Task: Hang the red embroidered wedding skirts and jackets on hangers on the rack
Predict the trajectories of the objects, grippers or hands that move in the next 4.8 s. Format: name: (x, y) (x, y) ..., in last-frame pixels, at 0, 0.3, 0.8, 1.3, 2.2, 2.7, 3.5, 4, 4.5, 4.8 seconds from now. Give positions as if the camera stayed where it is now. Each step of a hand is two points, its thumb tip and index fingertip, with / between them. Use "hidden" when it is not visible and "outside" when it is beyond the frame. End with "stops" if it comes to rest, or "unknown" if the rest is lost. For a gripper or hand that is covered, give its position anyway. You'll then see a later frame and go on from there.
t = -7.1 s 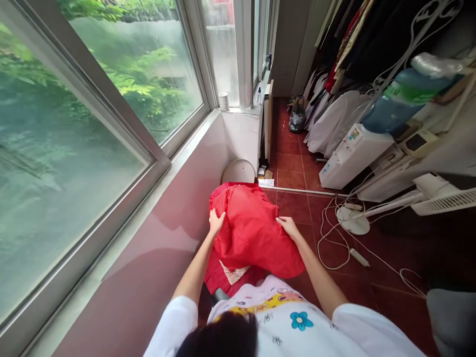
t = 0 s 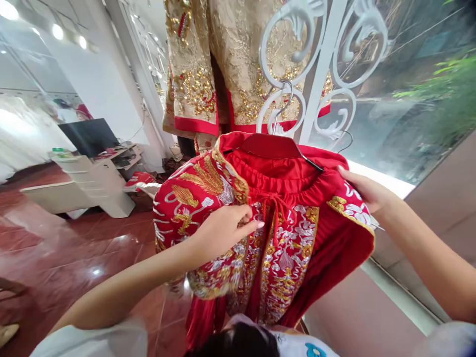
red embroidered jacket: (216, 208) (230, 199) (313, 237) (275, 223) (224, 204) (236, 204) (231, 211) (248, 210) (251, 214) (251, 210)
red skirt with embroidered panels: (275, 248) (289, 254) (267, 242) (291, 235) (286, 244) (286, 244) (285, 243) (280, 219) (275, 192) (275, 192)
left hand: (261, 220)/(254, 220) (304, 198)/(287, 181) (275, 192)/(264, 185) (286, 199)/(276, 178) (350, 197)/(344, 181) unknown
right hand: (329, 175)/(322, 183) (329, 174)/(325, 178) (366, 161)/(362, 172) unknown

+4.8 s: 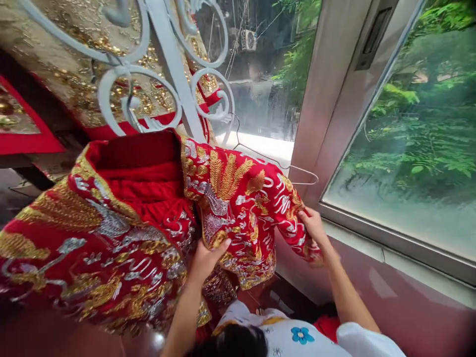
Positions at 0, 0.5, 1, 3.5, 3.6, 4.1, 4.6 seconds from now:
red embroidered jacket: (178, 228) (188, 244) (199, 243) (193, 209) (195, 210) (199, 210) (199, 208)
left hand: (220, 242)/(218, 230) (105, 221)/(57, 185) unknown
right hand: (298, 211)/(295, 213) (220, 169)/(217, 148) (200, 141)/(218, 153) (215, 256)/(216, 255) (233, 258)/(235, 250) (245, 273)/(248, 267) (250, 290)/(250, 283)

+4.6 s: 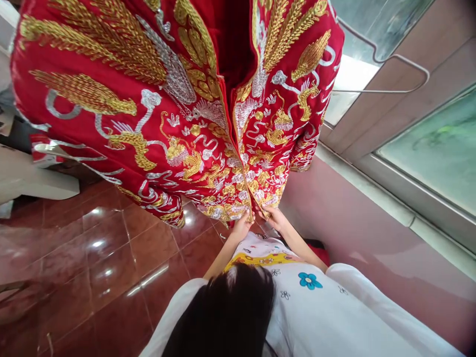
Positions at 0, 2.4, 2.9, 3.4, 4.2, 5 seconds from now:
red embroidered jacket: (227, 124) (230, 131) (232, 129) (230, 128) (229, 131) (223, 138)
right hand: (262, 208)/(262, 204) (253, 209)/(254, 215) (249, 210)/(250, 210) (250, 207)/(254, 212) (251, 210)/(254, 212) (240, 185)/(239, 184)

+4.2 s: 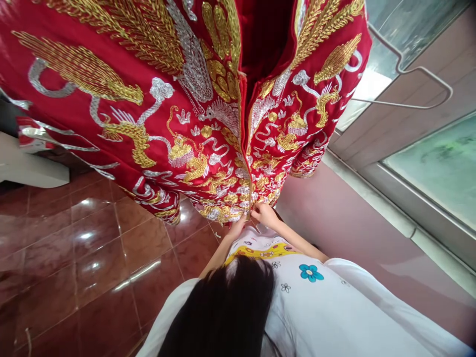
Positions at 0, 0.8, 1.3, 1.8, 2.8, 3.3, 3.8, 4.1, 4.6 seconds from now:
red embroidered jacket: (234, 129) (229, 136) (230, 135) (239, 134) (247, 141) (259, 143) (258, 204) (254, 207) (250, 196)
red skirt with embroidered panels: hidden (230, 238) (230, 238) (230, 238) (264, 242) (255, 243) (251, 232) (250, 229) (249, 226)
broad red hanger: hidden outside outside outside outside outside (259, 157) (251, 169) (251, 164)
white wire hanger: (394, 79) (394, 79) (394, 79) (394, 79) (394, 79) (394, 79) (394, 79) (394, 79) (359, 50)
right hand: (252, 212)/(255, 214) (244, 186)/(244, 186) (250, 102)/(251, 101) outside outside/(346, 20) (414, 13)/(408, 53) (295, 172)/(297, 171) (283, 178)/(284, 180) (378, 64)/(397, 42)

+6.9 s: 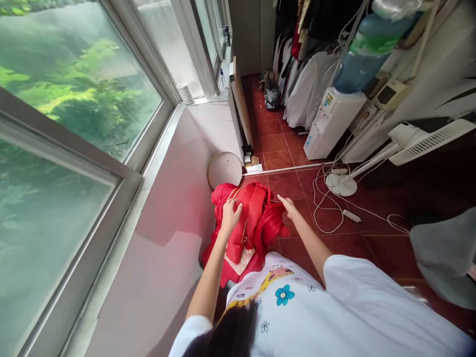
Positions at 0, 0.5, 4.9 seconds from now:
red pleated skirt: (254, 218) (260, 204) hidden

